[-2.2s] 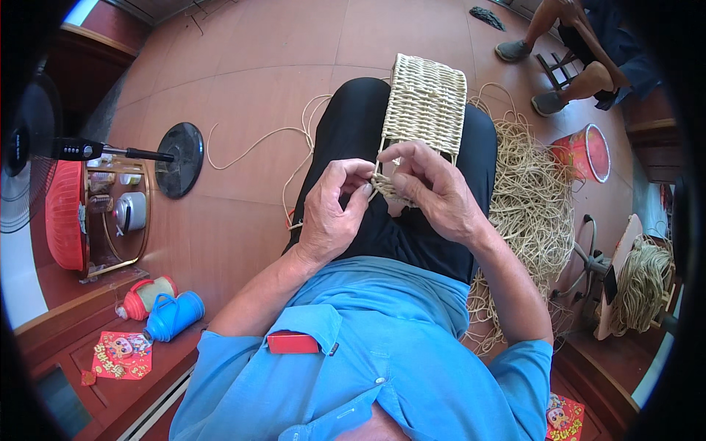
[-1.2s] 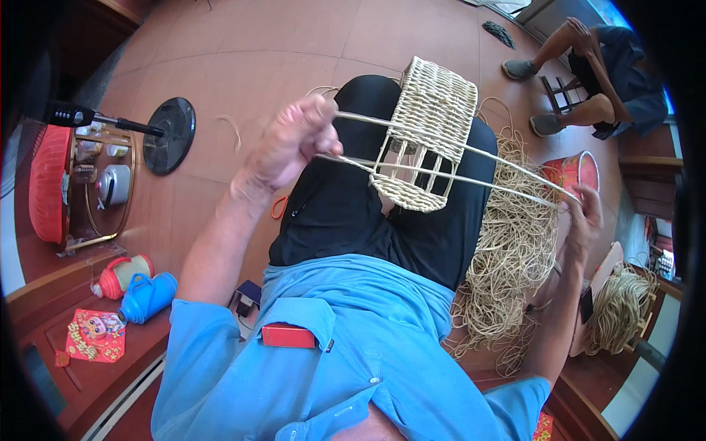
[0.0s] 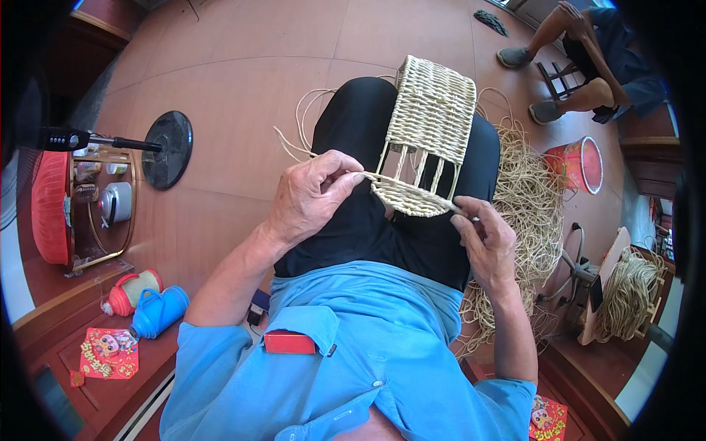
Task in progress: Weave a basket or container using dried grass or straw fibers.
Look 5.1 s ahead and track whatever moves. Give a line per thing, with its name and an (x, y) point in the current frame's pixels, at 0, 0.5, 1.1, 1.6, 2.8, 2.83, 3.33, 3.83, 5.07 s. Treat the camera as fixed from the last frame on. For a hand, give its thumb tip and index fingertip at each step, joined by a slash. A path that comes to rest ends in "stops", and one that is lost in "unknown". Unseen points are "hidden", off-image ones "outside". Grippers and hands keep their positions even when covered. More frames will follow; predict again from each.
woven straw basket: (428, 132) (429, 133) (427, 124) (428, 123) (431, 133) (431, 133) (435, 119) (430, 132) (440, 134)
long straw weaving cord: (404, 186) (426, 113) (320, 160) (318, 190) (463, 150) (463, 148) (450, 119) (438, 168) (440, 185)
left hand: (356, 177)/(355, 172) (369, 174)/(365, 178) (396, 206)/(401, 215) (399, 194)/(410, 199) (406, 175)/(401, 173) (407, 174)/(402, 172) (411, 192)/(405, 184) (418, 203)/(427, 183) (407, 227)/(425, 204)
right hand: (460, 215)/(462, 201) (537, 122)/(542, 110) (406, 169)/(394, 149) (393, 176)/(372, 141) (497, 163)/(499, 143) (490, 166)/(492, 144) (425, 178)/(431, 122) (458, 194)/(465, 176) (448, 198)/(456, 159)

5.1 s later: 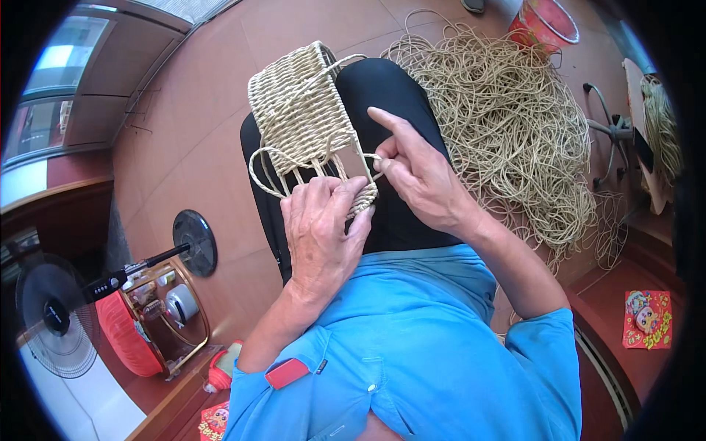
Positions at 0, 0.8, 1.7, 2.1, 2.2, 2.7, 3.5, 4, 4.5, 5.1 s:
woven straw basket: (307, 123) (307, 118) (325, 121) (326, 118) (326, 117) (318, 122) (319, 122) (313, 122) stops
long straw weaving cord: (368, 157) (380, 161) (494, 147) (532, 153) (531, 150) (396, 119) (530, 193) (429, 174) (393, 177) (392, 148)
left hand: (365, 214)/(363, 184) (389, 187)/(383, 178) (403, 186)/(401, 185) (404, 186)/(402, 186) (402, 185)/(400, 186) (394, 191)/(388, 192) (392, 194)/(384, 198) (379, 184)/(369, 187) (374, 190)/(363, 193) (364, 179)/(355, 187)
right hand: (382, 164)/(371, 119) (405, 160)/(406, 146) (540, 136)/(550, 135) (592, 149)/(597, 158) (592, 145)/(594, 148) (410, 178)/(395, 159) (650, 215)/(649, 216) (488, 177)/(477, 163) (419, 172)/(404, 156) (420, 184)/(411, 157)

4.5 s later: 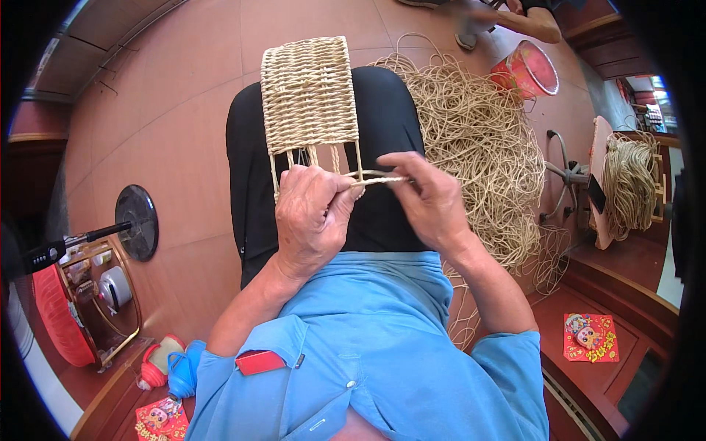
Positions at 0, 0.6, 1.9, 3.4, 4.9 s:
long straw weaving cord: (377, 180) (385, 152) (381, 148) (442, 165) (387, 153)
left hand: (359, 189)/(349, 189) (353, 176)/(341, 182) (348, 182)/(346, 176) (377, 179)/(366, 178) (343, 165)/(340, 159)
right hand: (400, 180)/(389, 162) (400, 191)/(395, 165) (360, 180)/(373, 167) (521, 163)/(522, 143) (362, 203)/(357, 175)

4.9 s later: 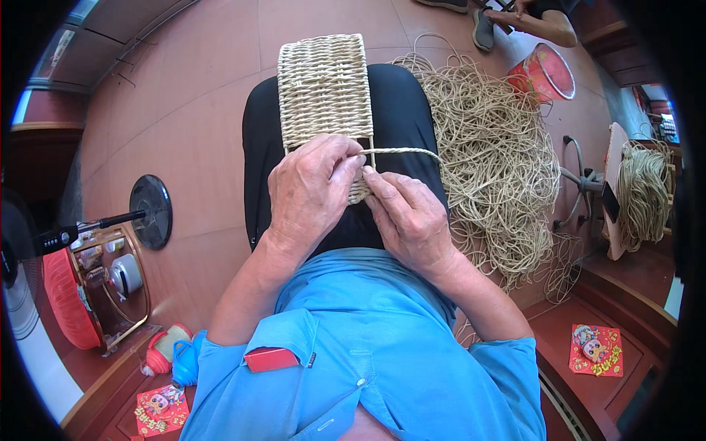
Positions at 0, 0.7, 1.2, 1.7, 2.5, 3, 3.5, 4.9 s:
long straw weaving cord: (399, 150) (393, 134) (371, 154) (320, 130) (326, 121) (280, 166) (239, 191) (257, 196)
left hand: (356, 160)/(352, 154) (359, 158)/(352, 103) (323, 176)/(325, 126) (274, 112)/(279, 109) (317, 175)/(292, 115) (233, 171)/(243, 153) (171, 175)/(176, 174) (192, 208)/(190, 197)
right hand: (373, 198)/(368, 170) (371, 192)/(366, 176) (374, 187)/(361, 165) (334, 210)/(327, 176) (324, 206)/(327, 184) (323, 209)/(323, 185) (295, 190)/(310, 184) (300, 186)/(313, 185)

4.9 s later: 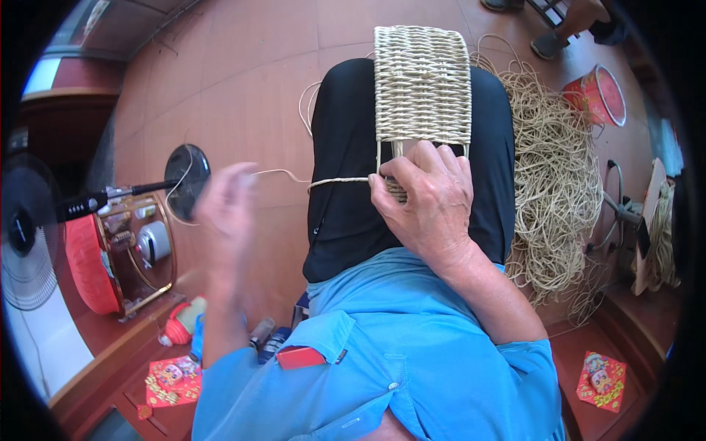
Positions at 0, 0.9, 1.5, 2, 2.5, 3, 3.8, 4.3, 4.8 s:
long straw weaving cord: (320, 182) (330, 153) (334, 149) (334, 148) (364, 153) (526, 152) (457, 137) (478, 130) (488, 131)
left hand: (246, 187)/(244, 175) (378, 168)/(401, 167) (384, 167)/(400, 156) (384, 165)/(392, 148) (389, 180)/(377, 155) (381, 164)/(382, 169) (379, 158)/(388, 159) (380, 168)/(392, 167) (378, 166)/(400, 167)
right hand: (378, 181)/(392, 182) (410, 178)/(397, 156) (408, 169)/(401, 151) (394, 168)/(411, 165) (425, 171)/(424, 199) (669, 184)/(667, 192) unknown

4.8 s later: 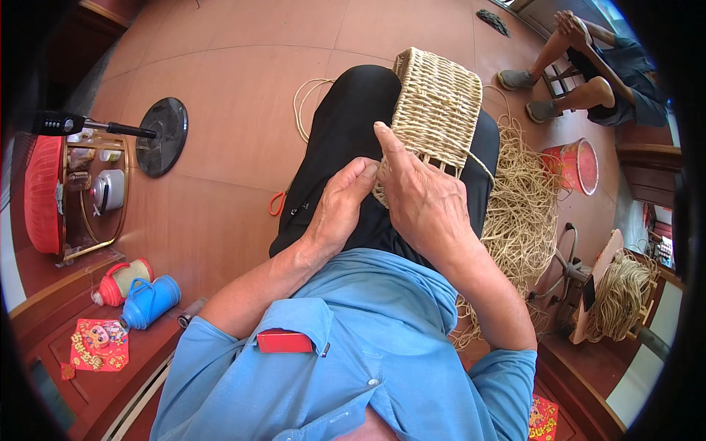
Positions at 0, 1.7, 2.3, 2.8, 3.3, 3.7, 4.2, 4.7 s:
long straw weaving cord: (479, 162) (459, 98) (455, 94) (461, 166) (445, 154) (437, 165) (454, 191) (464, 200)
left hand: (372, 165)/(389, 173) (406, 181)/(403, 176) (405, 191)/(402, 183) (417, 212)/(437, 192) (421, 223)/(440, 193) (420, 222)/(440, 194) (433, 221)/(448, 199) (446, 209)/(441, 208)
right hand: (390, 172)/(383, 125) (481, 197)/(487, 178) (423, 180)/(442, 121) (479, 189)/(490, 182) (457, 180)/(470, 157) (447, 190)/(463, 146) (476, 209)/(480, 178) (500, 211)/(509, 198)

